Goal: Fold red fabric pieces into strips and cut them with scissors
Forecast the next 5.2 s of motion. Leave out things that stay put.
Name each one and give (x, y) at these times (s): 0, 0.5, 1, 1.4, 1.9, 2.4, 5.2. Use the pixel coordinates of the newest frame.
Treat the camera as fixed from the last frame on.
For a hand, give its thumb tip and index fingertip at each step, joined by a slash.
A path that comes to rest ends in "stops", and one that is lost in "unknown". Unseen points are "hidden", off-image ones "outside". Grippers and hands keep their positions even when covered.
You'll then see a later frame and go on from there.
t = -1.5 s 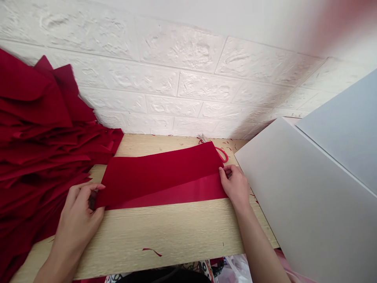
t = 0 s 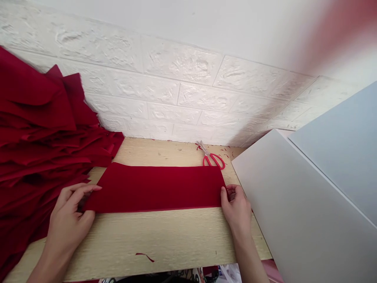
long layered red fabric piece: (160, 188) (160, 189) (163, 190) (169, 195) (177, 186) (179, 182) (173, 180)
small red fabric triangle: hidden hidden hidden hidden (148, 203) (161, 235) hidden
left hand: (87, 205)/(98, 188) (85, 205)/(99, 192) (90, 203)/(104, 196) (110, 172)/(125, 172) (128, 162)/(137, 160) (137, 169)/(146, 167) (111, 174)/(123, 170)
right hand: (223, 188)/(227, 191) (226, 193)/(227, 189) (229, 189)/(231, 189) (135, 272)/(127, 254) (134, 245)/(145, 201) (141, 274)/(133, 249) unknown

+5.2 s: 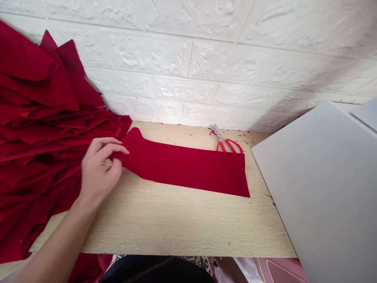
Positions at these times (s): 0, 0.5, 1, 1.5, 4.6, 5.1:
long layered red fabric piece: (183, 167) (162, 173) (159, 182) (151, 175) (155, 177) (154, 178)
left hand: (117, 157)/(128, 154) (82, 186)/(92, 180) unknown

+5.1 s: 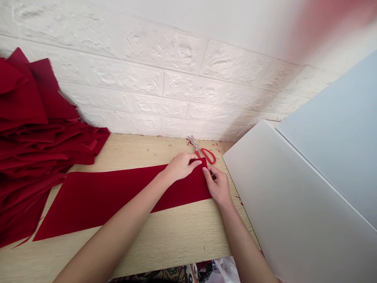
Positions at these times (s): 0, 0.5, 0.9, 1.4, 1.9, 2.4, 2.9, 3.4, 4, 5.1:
long layered red fabric piece: (131, 189) (130, 189) (130, 190) (124, 187) (122, 186) (122, 185) (122, 185) (124, 188) (128, 185) (144, 193)
left hand: (201, 161)/(200, 165) (202, 160)/(200, 164) (200, 160)/(200, 165) (187, 142)/(187, 145) (184, 141)/(185, 144) (185, 140)/(186, 144) (183, 140)/(184, 143) (190, 146)/(190, 147) (193, 149)/(193, 150) (88, 177)/(83, 183)

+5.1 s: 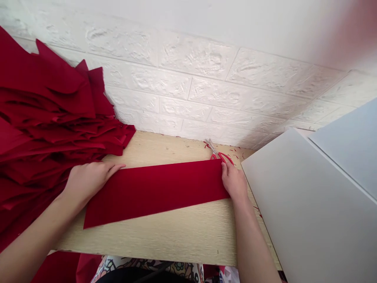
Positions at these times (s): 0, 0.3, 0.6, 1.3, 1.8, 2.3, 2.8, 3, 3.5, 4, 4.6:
left hand: (119, 166)/(112, 171) (140, 154)/(135, 160) (213, 200)/(208, 176) (124, 181)/(116, 163) (118, 180)/(108, 160) (120, 187)/(107, 161) (113, 192)/(112, 163) (140, 185)/(137, 158) (118, 189)/(115, 163) (121, 187)/(114, 163) (122, 186)/(111, 162)
right hand: (223, 163)/(220, 164) (224, 167)/(221, 169) (223, 166)/(220, 168) (222, 166)/(220, 169) (221, 166)/(220, 169) (223, 169)/(223, 172) (224, 168)/(224, 171) (223, 168)/(223, 170) (224, 168)/(223, 172) stops

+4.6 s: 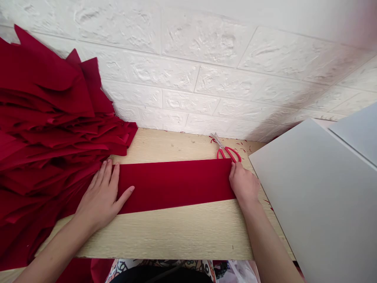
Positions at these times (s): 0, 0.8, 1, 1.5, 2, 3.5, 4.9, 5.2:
left hand: (130, 189)/(116, 164) (123, 185)/(118, 165) (114, 197)/(108, 181) (102, 217)/(124, 203) (87, 207)/(121, 201) (100, 197)/(103, 196) (108, 178)/(102, 187) (110, 179)/(102, 185)
right hand: (234, 165)/(234, 168) (234, 165)/(234, 168) (235, 165)/(234, 168) (235, 165)/(234, 168) (233, 164)/(231, 166) (218, 196)/(201, 184) (227, 173)/(229, 176) (226, 173)/(230, 178)

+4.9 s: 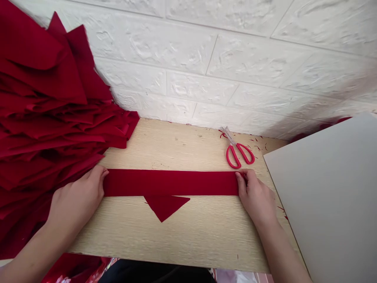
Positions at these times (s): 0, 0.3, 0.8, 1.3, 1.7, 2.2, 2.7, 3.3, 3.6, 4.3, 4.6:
long layered red fabric piece: (172, 183) (171, 183) (169, 183) (172, 183) (171, 184) (170, 184) (171, 184) (172, 183) (173, 181) (176, 176) (176, 177)
left hand: (104, 173)/(100, 181) (107, 175)/(100, 179) (107, 170)/(99, 181) (104, 171)/(99, 175) (108, 171)/(100, 175) (107, 172)/(94, 175) (107, 171)/(95, 174) (108, 168)/(100, 169) (110, 164)/(105, 163) (108, 159)/(111, 159) (111, 161)/(120, 161)
right hand: (237, 174)/(239, 177) (236, 174)/(240, 180) (236, 174)/(238, 178) (237, 174)/(239, 177) (242, 175)/(242, 178) (245, 176)/(244, 177) (247, 175)/(243, 180) (247, 176)/(245, 178) (248, 177)/(245, 176) (249, 177)/(247, 175) (249, 177)/(241, 173)

